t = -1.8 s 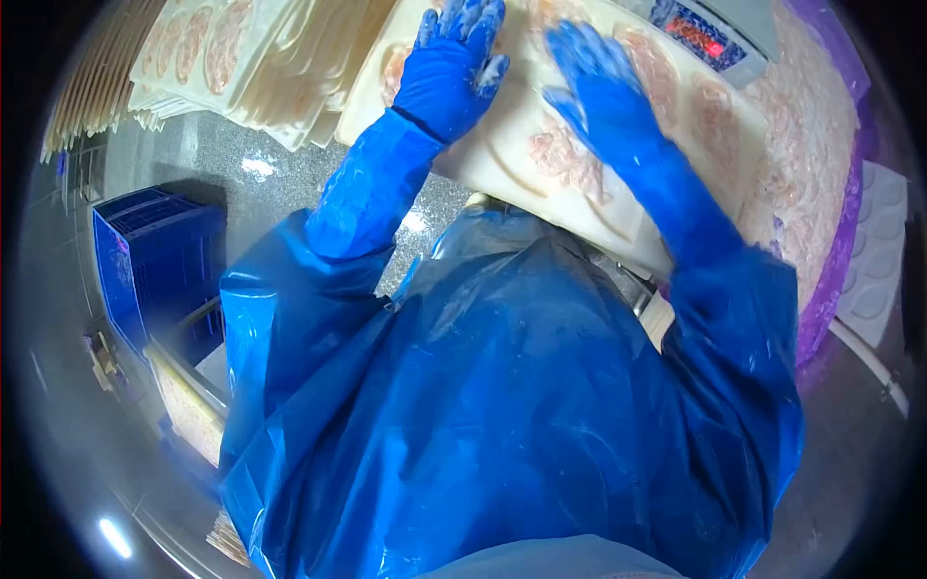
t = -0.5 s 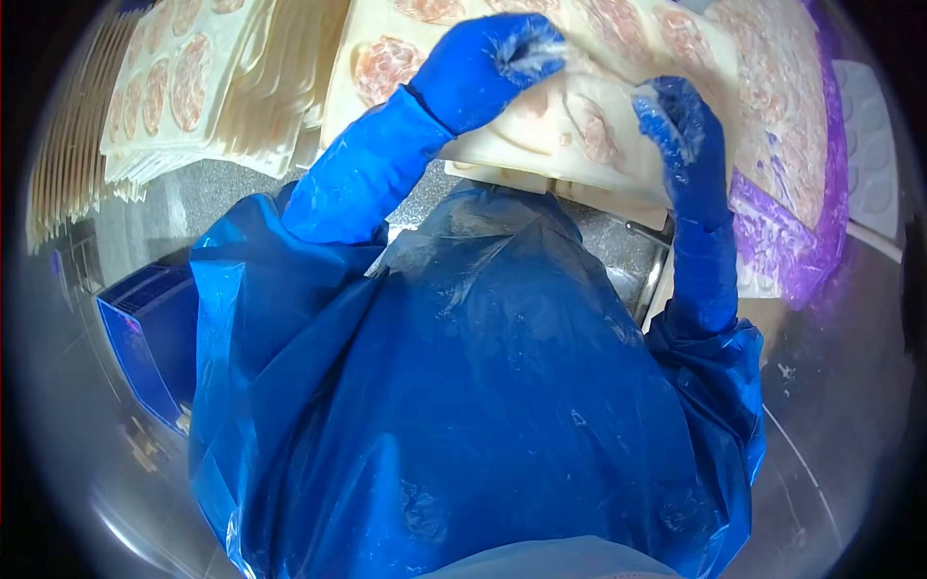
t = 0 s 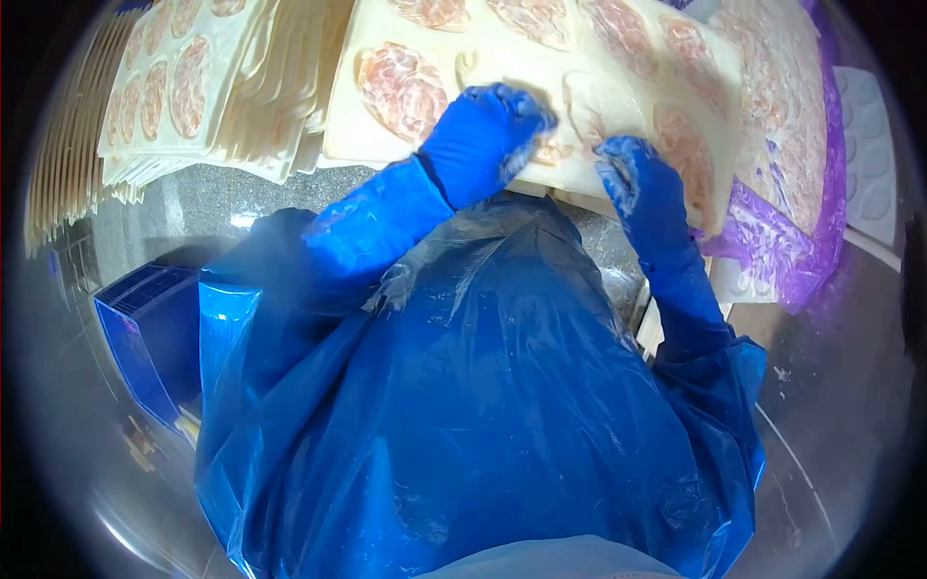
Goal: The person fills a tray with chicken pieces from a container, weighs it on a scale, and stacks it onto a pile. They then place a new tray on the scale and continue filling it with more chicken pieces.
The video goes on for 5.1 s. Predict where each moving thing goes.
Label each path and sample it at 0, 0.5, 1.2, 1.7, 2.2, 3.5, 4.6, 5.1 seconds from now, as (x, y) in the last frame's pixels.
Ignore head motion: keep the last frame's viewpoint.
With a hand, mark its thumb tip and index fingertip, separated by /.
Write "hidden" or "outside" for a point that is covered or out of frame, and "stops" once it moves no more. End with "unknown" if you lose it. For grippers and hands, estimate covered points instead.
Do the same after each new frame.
small raw chicken strip: (547, 145) (531, 133) (531, 133) (531, 133) (531, 133) (521, 133) (497, 126) (497, 126)
left hand: (528, 143)/(549, 122) (489, 107)/(500, 65) (550, 35)/(559, 25) (630, 72)/(638, 19) (593, 38)/outside (511, 124)/(514, 102) (363, 167)/(371, 130) (363, 151)/(339, 99)
right hand: (604, 164)/(609, 148) (569, 59)/(564, 39) (565, 60)/(574, 47) (705, 139)/(702, 129) (791, 157)/(788, 145) (532, 135)/(533, 117) (446, 21)/outside (450, 57)/(417, 17)

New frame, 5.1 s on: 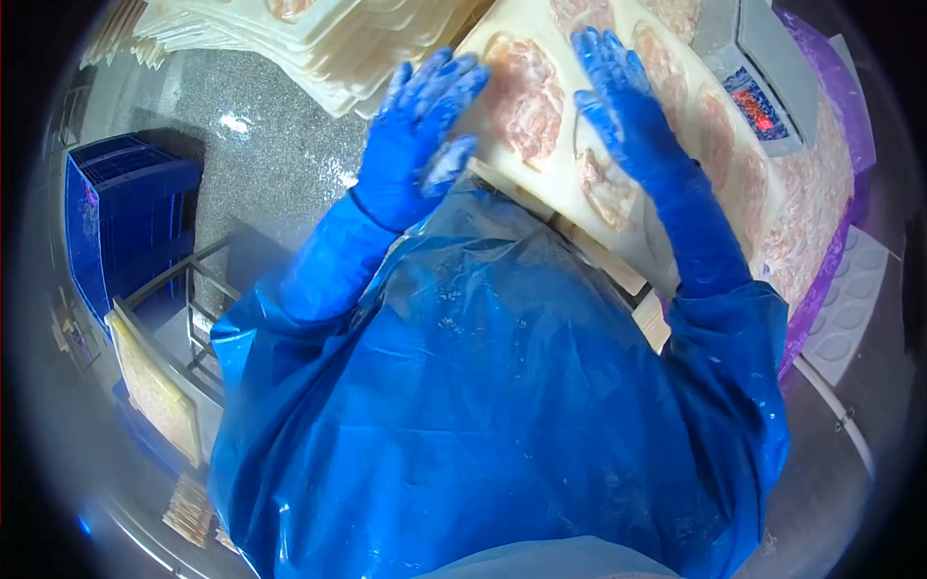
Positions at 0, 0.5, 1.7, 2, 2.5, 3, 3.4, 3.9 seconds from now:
raw chicken piece: hidden hidden hidden hidden (726, 258) (759, 281) (748, 248) (664, 235)
left hand: (479, 144)/(484, 78) (613, 136)/(645, 67) (717, 273)/(755, 242) (692, 286)/(734, 261) (690, 295)/(731, 277) (695, 291)/(731, 276) (747, 270)/(761, 244) (631, 237)/(655, 239)
right hand: (583, 91)/(580, 39) (694, 159)/(693, 118) (691, 303)/(732, 277) (720, 263)/(752, 245) (734, 266)/(744, 257) (764, 287)/(773, 278) (761, 272)/(760, 252) (683, 262)/(697, 241)

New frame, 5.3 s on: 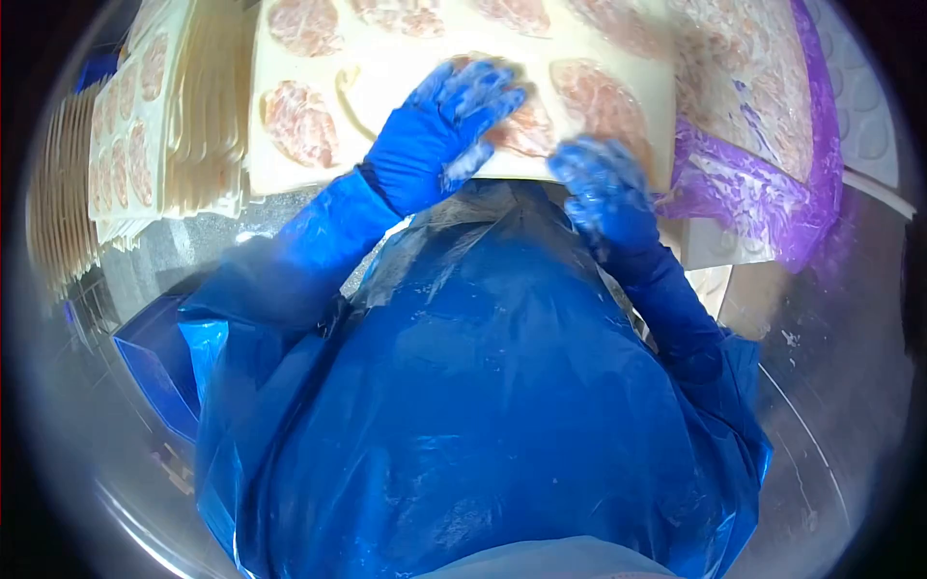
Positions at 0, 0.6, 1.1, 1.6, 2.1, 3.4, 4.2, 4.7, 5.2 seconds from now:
raw chicken piece: (519, 123) (488, 93) stops
raw chicken piece: hidden hidden hidden (682, 85) (708, 56) (376, 88) (365, 103) (375, 108) (380, 101)
left hand: (483, 139)/(521, 92) (599, 167)/(614, 90) (592, 153)/(611, 85) (593, 153)/(615, 88) (579, 140)/(609, 84) (331, 115)/(335, 78) (351, 95)/(369, 76) (353, 121)/(375, 101) (345, 122)/(367, 84)
right hand: (571, 199)/(553, 158) (606, 176)/(618, 104) (691, 69)/(693, 62) (685, 64)/(684, 55) (727, 54)/(717, 37) (398, 51)/(415, 24) (400, 132)/(375, 116) (408, 142)/(375, 127) (401, 168)/(370, 147)

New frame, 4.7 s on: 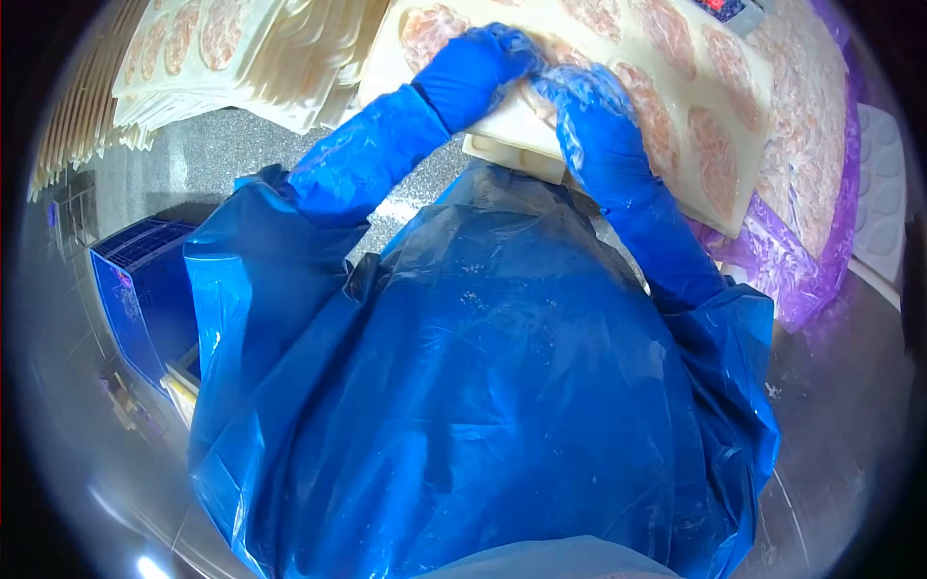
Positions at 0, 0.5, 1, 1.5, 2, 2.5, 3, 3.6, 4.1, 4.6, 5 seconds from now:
white mold tray with oval cavities: (611, 61) (611, 61) (611, 61) (611, 61) (611, 61) (594, 62) (611, 57) (613, 48) outside outside outside
raw chicken piece: (547, 75) (555, 66) (157, 49) stops
left hand: (512, 76)/(541, 68) (493, 74)/(537, 49) (522, 160)/(556, 106) (532, 163)/(562, 106) (643, 150)/(648, 79) (624, 192)/(624, 108) (524, 175)/(526, 92) (329, 86)/(339, 65) outside outside (130, 47)/(148, 12)
right hand: (565, 121)/(544, 92) (559, 141)/(542, 109) (566, 164)/(591, 106) (576, 180)/(585, 118) (767, 107)/(778, 84) (766, 60)/(764, 51) (832, 75)/(812, 61) (769, 203)/(756, 174) (825, 69)/(806, 58) (821, 76)/(802, 61) (724, 51)/(725, 17)

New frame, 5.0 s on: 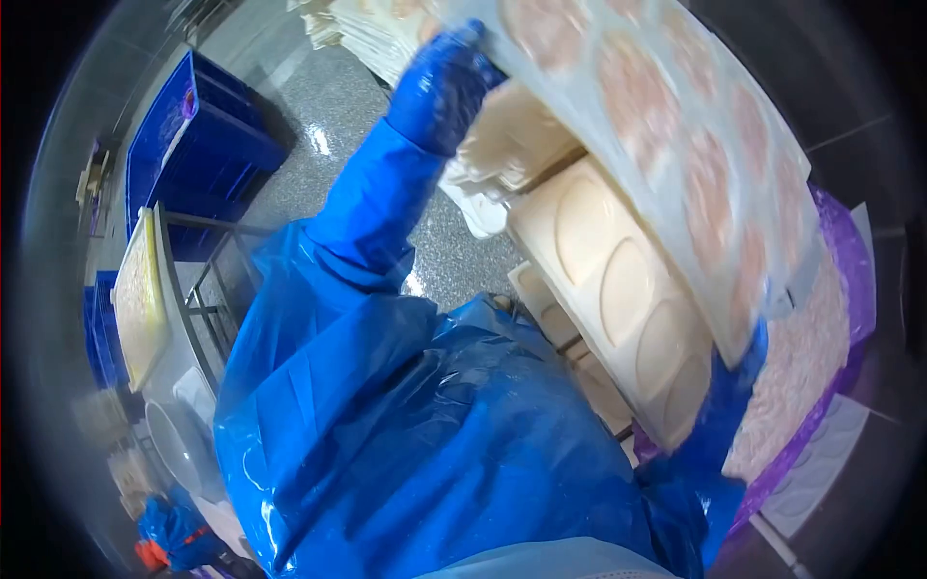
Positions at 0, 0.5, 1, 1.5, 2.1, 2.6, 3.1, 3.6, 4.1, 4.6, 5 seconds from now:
white mold tray with oval cavities: (684, 116) (484, 6) outside stops
left hand: (472, 24)/(494, 9) (361, 41)/(355, 28) (494, 82)/(530, 72) (487, 99)/(524, 84) (583, 11)/(598, 10) (604, 35)/(609, 28) (603, 36)/(609, 28) (601, 17)/outside (570, 21)/(586, 6) (780, 291)/(787, 286) (749, 441)/(759, 440)
right hand: (738, 331)/(756, 308) (593, 91)/(577, 96) (551, 78)/(562, 66) (535, 116)/(535, 95) (604, 35)/(624, 17) (596, 51)/(606, 46) (594, 57)/(596, 51) (726, 197)/(729, 187) (720, 292)/(719, 277) (731, 462)/(741, 468) (741, 469)/(755, 473)

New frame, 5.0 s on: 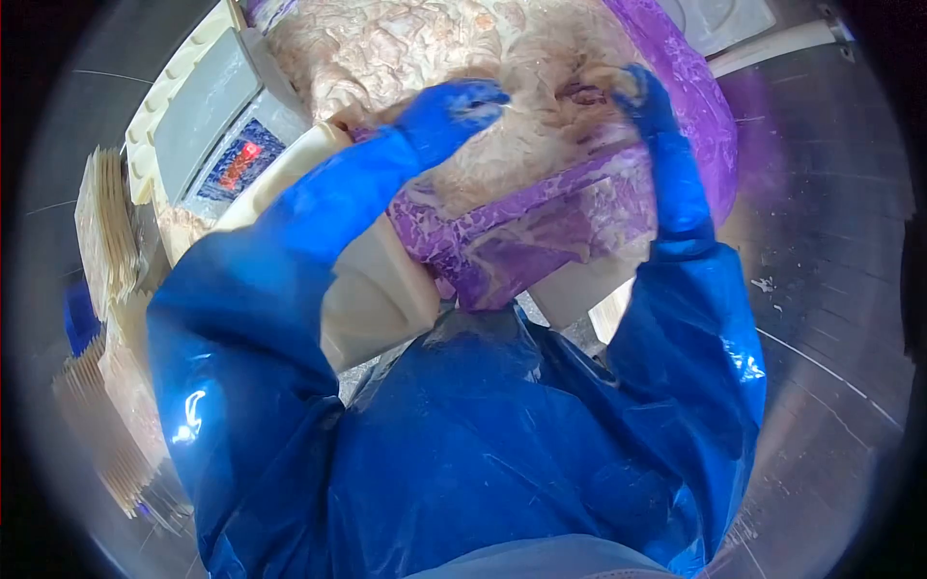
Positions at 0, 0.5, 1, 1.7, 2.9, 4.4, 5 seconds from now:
handful of raw chicken pieces: (562, 90) (596, 106) (248, 268) (284, 332) (245, 352) (263, 359) (259, 358)
left hand: (492, 121)/(504, 91) (586, 134)/(580, 85) (250, 300)/(227, 233) (255, 320)/(237, 296) (210, 356)/(201, 342) (253, 358)/(239, 350) (245, 357)/(224, 340)
right hand: (607, 90)/(624, 63) (578, 118)/(587, 85) (270, 271)/(249, 215) (260, 313)/(257, 299) (202, 323)/(201, 307) (247, 347)/(230, 343) (253, 354)/(238, 345)

